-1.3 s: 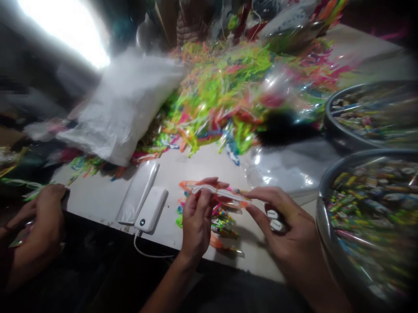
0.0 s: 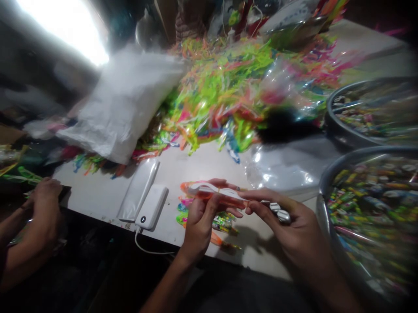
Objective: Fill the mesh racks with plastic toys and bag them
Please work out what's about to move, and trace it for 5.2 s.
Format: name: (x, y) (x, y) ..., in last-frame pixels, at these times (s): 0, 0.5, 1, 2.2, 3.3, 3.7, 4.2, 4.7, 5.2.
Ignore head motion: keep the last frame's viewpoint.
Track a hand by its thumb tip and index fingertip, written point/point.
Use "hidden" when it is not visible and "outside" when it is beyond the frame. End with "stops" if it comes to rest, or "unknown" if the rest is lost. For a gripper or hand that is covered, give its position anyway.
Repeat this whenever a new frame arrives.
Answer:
orange and white toy glasses: (215, 193) (217, 196) (217, 202) (212, 200) (237, 209) (242, 219) (241, 220) stops
bunch of small white toy pieces: (280, 212) (278, 213) (273, 211) (272, 217) (273, 217) (271, 211) (266, 210) (264, 210) (261, 208)
left hand: (218, 193)/(222, 184) (222, 195)/(227, 183) (228, 202)/(228, 184) (217, 198)/(220, 188) (242, 204)/(244, 195) (240, 200)/(244, 194) (236, 199)/(241, 194) (235, 198)/(238, 195) (235, 198)/(239, 197)
right hand: (248, 202)/(242, 198) (250, 200)/(248, 196) (249, 202)/(245, 201) (245, 204)/(243, 194) (249, 207)/(239, 193) (245, 200)/(240, 195) (240, 203)/(236, 195) stops

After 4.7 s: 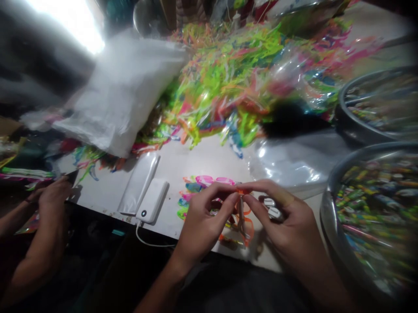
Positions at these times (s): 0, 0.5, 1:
left hand: (240, 195)/(243, 192) (240, 195)/(243, 194) (240, 200)/(246, 201)

